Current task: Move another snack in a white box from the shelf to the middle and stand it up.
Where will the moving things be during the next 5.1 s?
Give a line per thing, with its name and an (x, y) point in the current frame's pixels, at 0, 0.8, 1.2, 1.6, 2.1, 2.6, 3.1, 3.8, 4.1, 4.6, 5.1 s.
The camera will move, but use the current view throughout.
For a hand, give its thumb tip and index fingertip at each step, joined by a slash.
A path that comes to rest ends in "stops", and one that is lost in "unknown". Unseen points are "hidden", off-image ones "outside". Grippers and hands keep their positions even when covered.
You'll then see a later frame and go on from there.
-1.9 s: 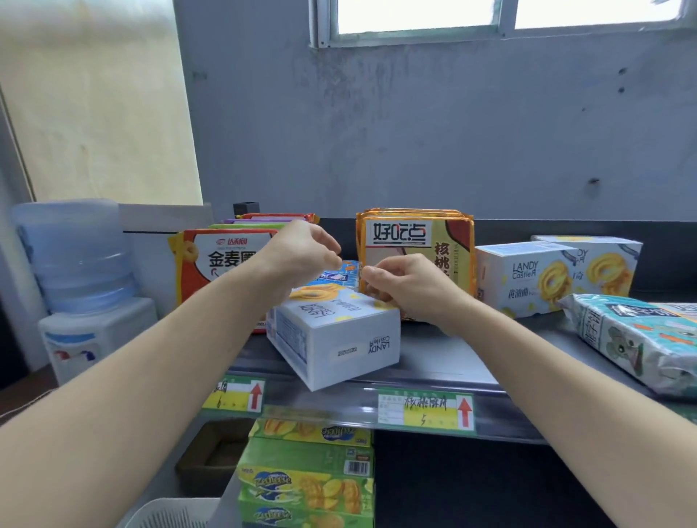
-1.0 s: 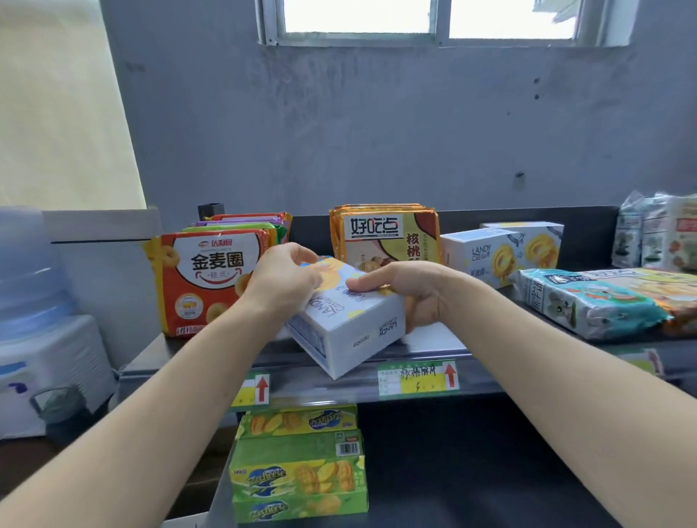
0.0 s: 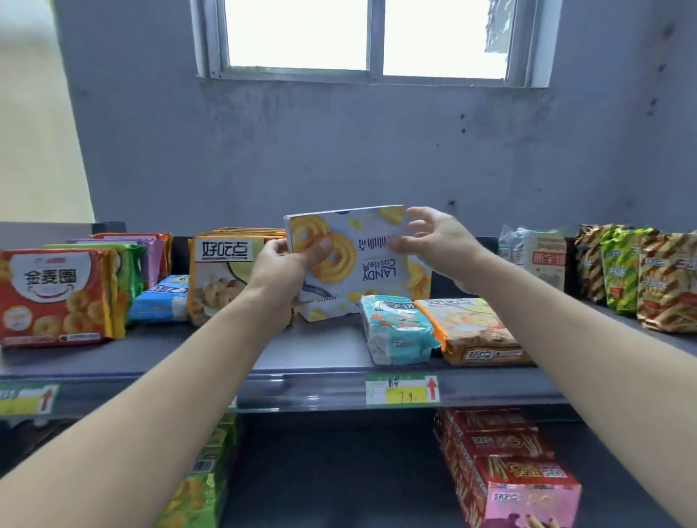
white Landy Castle cookie box: (348, 257) (412, 238) (432, 253) (416, 272) (416, 278) stops
white Landy Castle cookie box: (332, 308) (332, 308) (332, 308) (332, 308) (332, 308) (332, 308) (332, 308) (332, 286) (332, 286) (342, 245) (410, 223)
left hand: (335, 238)/(313, 241) (394, 236)/(387, 237) (416, 254)/(408, 255) (400, 261)/(371, 253) (397, 276)/(389, 265) (394, 276)/(387, 268) (384, 243)/(382, 222) (308, 272)/(307, 267) (307, 281)/(309, 276) (305, 231)/(309, 215) (374, 202)/(379, 184)
right hand: (383, 241)/(402, 210) (427, 239)/(432, 215) (443, 256)/(448, 236) (426, 278)/(428, 268) (434, 275)/(436, 265) (436, 257)/(439, 264) (443, 237)/(445, 232) (343, 250)/(352, 259) (338, 253)/(347, 263) (365, 223)/(369, 226) (437, 205)/(448, 209)

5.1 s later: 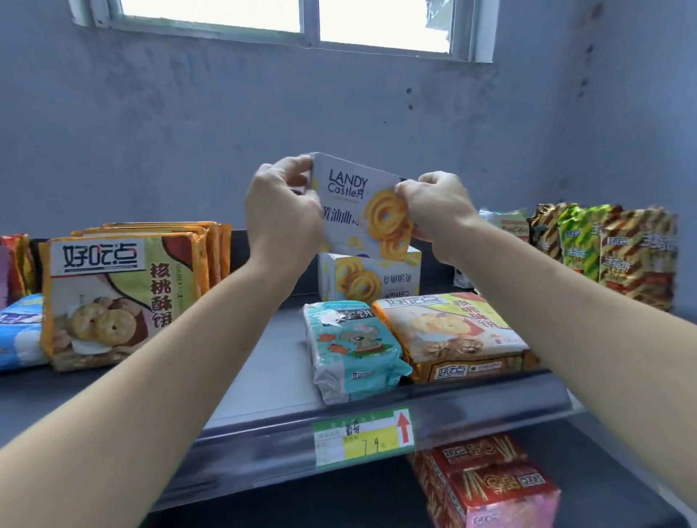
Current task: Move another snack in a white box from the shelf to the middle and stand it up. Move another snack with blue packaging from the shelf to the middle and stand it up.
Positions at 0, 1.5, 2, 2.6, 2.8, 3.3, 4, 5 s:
white Landy Castle cookie box: (362, 207) (380, 265) (361, 266) (400, 268) (402, 271) (379, 272) (393, 294) (387, 293)
teal koala biscuit pack: (352, 348) (352, 348) (352, 348) (352, 348) (352, 348) (352, 348) (352, 348) (327, 357)
brown-orange walnut cookie pack: (452, 332) (452, 332) (452, 332) (452, 332) (452, 332) (466, 340) (551, 318) (551, 318)
left hand: (312, 179)/(317, 155) (350, 253)/(343, 263) (330, 259)/(328, 264) (386, 296)/(370, 269) (381, 305)/(375, 286) (355, 306)/(357, 289) (368, 301)/(359, 291) (297, 333)/(277, 342)
right hand: (395, 182)/(409, 188) (410, 268)/(405, 237) (389, 273)/(391, 243) (436, 267)/(434, 233) (448, 276)/(444, 249) (400, 312)/(407, 320) (431, 289)/(440, 293) (320, 328)/(345, 337)

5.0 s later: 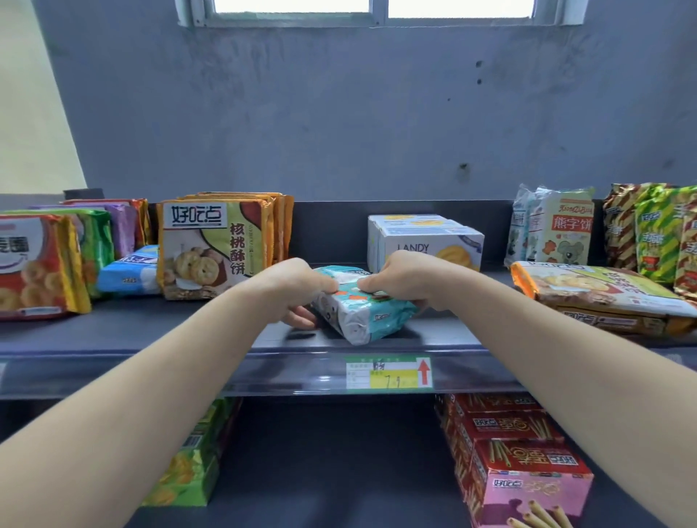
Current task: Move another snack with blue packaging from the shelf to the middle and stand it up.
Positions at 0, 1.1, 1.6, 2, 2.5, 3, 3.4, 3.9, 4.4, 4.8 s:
teal koala biscuit pack: (359, 304) (577, 191) outside outside (620, 229) (583, 235) (599, 232) (581, 235) (573, 238) (590, 235)
left hand: (338, 286)/(322, 292) (566, 190)/(569, 153) outside (693, 197)/(696, 174) (610, 225)/(606, 218) (572, 237)/(561, 222) (558, 244)/(542, 206) (557, 251)/(540, 227) (552, 261)/(562, 236) (575, 247)/(555, 232)
right hand: (357, 282)/(379, 293) (591, 202)/(608, 187) outside outside (639, 234)/(643, 218) (617, 230)/(613, 225) (642, 229)/(634, 226) (625, 234)/(612, 233) (604, 237)/(596, 236) (613, 235)/(623, 239)

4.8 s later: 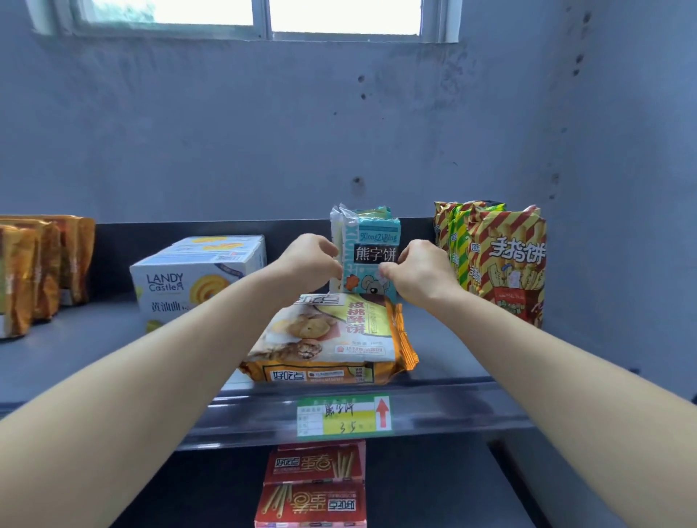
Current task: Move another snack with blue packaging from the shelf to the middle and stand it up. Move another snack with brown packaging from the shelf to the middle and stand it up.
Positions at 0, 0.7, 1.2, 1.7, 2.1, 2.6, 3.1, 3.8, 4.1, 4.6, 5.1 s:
brown-orange walnut cookie pack: (327, 336) (325, 334) (301, 311) (171, 277) outside outside outside outside outside outside outside
left hand: (341, 274)/(338, 257) (298, 312)/(277, 307) (258, 307)/(250, 308) (85, 276)/(85, 245) outside outside outside outside outside outside outside
right hand: (380, 260)/(393, 264) (352, 304)/(364, 298) (330, 300)/(348, 291) (207, 263)/(210, 250) outside outside outside outside outside outside outside

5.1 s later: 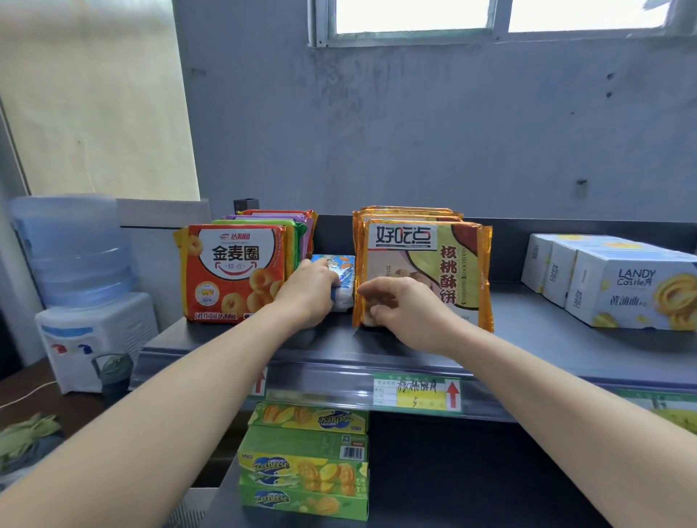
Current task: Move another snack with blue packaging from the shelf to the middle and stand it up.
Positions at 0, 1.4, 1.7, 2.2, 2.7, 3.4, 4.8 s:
blue koala biscuit pack: (337, 280) (338, 273) (332, 282) (330, 286) (426, 254) outside outside
left hand: (330, 292)/(338, 276) (324, 218)/(327, 219) (295, 255)/(295, 236) (309, 280)/(307, 263) (407, 250)/(400, 222) outside outside
right hand: (374, 310)/(355, 290) (326, 267)/(354, 245) (337, 255)/(342, 249) (361, 238)/(338, 252) (457, 238)/(436, 226) outside outside

